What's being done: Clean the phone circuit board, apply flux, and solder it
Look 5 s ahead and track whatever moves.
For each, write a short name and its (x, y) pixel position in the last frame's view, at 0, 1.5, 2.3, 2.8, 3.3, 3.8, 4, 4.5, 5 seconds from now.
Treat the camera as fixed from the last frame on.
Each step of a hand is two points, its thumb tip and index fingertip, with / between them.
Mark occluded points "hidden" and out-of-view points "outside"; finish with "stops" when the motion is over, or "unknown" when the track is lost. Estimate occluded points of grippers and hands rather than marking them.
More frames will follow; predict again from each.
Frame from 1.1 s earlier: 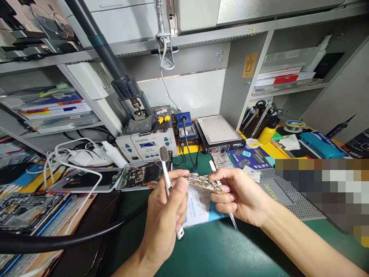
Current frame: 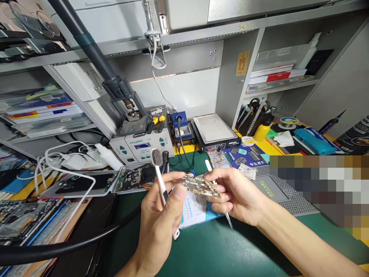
phone circuit board: (200, 186) (195, 190) (194, 192) (194, 192) (198, 193) (200, 196) (189, 185) (183, 179) (178, 185)
white toothbrush: (165, 194) (165, 192) (165, 193) (167, 194) (165, 196) (168, 200) (163, 191) (171, 199) (173, 204)
left hand: (179, 183)/(183, 178) (174, 186)/(180, 178) (172, 190)/(179, 179) (179, 192)/(180, 176) (191, 201)/(180, 175) (197, 208)/(177, 170) (170, 175)/(181, 167) (162, 168)/(187, 175) (158, 169)/(188, 170)
right hand: (206, 179)/(219, 182) (205, 180)/(221, 183) (205, 180)/(222, 183) (205, 180)/(223, 184) (204, 180)/(221, 185) (203, 180)/(221, 185) (204, 180)/(217, 186) (202, 181)/(203, 190) (196, 191)/(205, 202)

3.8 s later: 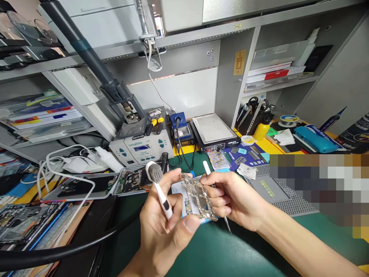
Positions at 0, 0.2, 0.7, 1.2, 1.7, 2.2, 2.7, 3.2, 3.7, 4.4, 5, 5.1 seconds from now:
phone circuit board: (198, 197) (187, 186) (181, 181) (176, 187) (170, 194) (169, 203) (168, 205) (175, 196) (183, 194) (190, 198) (199, 205) (203, 210)
white toothbrush: (165, 202) (161, 193) (170, 201) (171, 206) (167, 201) (159, 200) (155, 201) (159, 199) (161, 198) (159, 195) (161, 203) (164, 208)
metal tweezers: (217, 197) (217, 197) (217, 197) (214, 201) (210, 203) (208, 205) (208, 206) (209, 203) (211, 202) (212, 200) (216, 195) (216, 195)
left hand: (193, 210)/(175, 171) (167, 177)/(179, 169) (160, 170)/(186, 176) (156, 171)/(187, 171) (147, 173)/(185, 168) (139, 188)/(188, 172) (137, 194)/(186, 184) (151, 178)/(179, 174) (163, 177)/(178, 176) (164, 185)/(179, 182) (187, 224)/(188, 183) (195, 233)/(189, 184)
right hand: (202, 181)/(219, 186) (202, 181)/(215, 187) (200, 182)/(201, 192) (193, 192)/(203, 203) (189, 202)/(205, 213) (186, 204)/(199, 214) (187, 209)/(206, 216) (190, 195)/(205, 202) (193, 194)/(204, 196) (198, 191)/(209, 193) (201, 185)/(215, 188) (201, 184)/(213, 187)

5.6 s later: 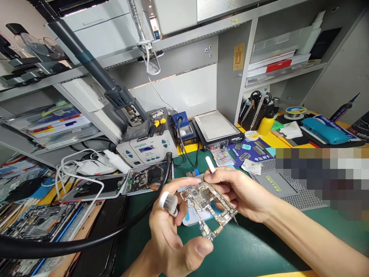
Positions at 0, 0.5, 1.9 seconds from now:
phone circuit board: (209, 206) (203, 196) (176, 181)
white toothbrush: (172, 209) (166, 202) (144, 205)
metal tweezers: (222, 191) (221, 191) (254, 163)
left hand: (210, 237)/(192, 182) (193, 208)/(186, 176) (167, 192)/(162, 172)
right hand: (206, 181)/(219, 183) (204, 177)/(221, 181) (233, 156)/(238, 179)

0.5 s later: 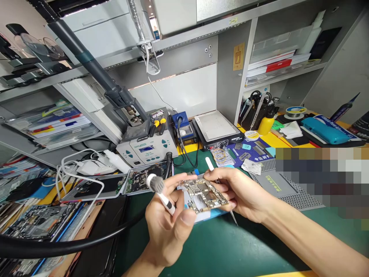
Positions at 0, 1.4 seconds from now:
phone circuit board: (203, 195) (175, 181)
white toothbrush: (166, 202) (144, 205)
metal tweezers: (221, 191) (254, 163)
left hand: (193, 208)/(186, 176) (167, 192)/(162, 172)
right hand: (204, 177)/(221, 181) (233, 156)/(238, 178)

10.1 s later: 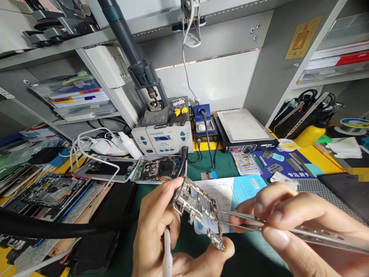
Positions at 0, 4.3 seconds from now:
phone circuit board: (199, 212) (203, 220)
white toothbrush: (168, 254) (177, 255)
left hand: (209, 234)/(173, 182) (198, 235)/(188, 204)

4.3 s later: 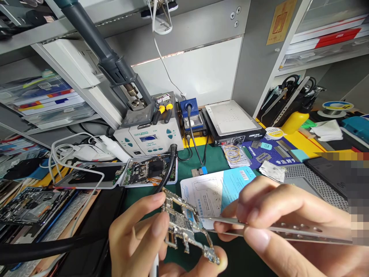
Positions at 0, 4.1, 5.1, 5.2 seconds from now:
phone circuit board: (186, 223) (193, 212) stops
white toothbrush: (155, 266) (140, 270) stops
left hand: (185, 237)/(160, 212) (208, 243)/(162, 183) (216, 258)/(163, 185) (216, 260)/(163, 185)

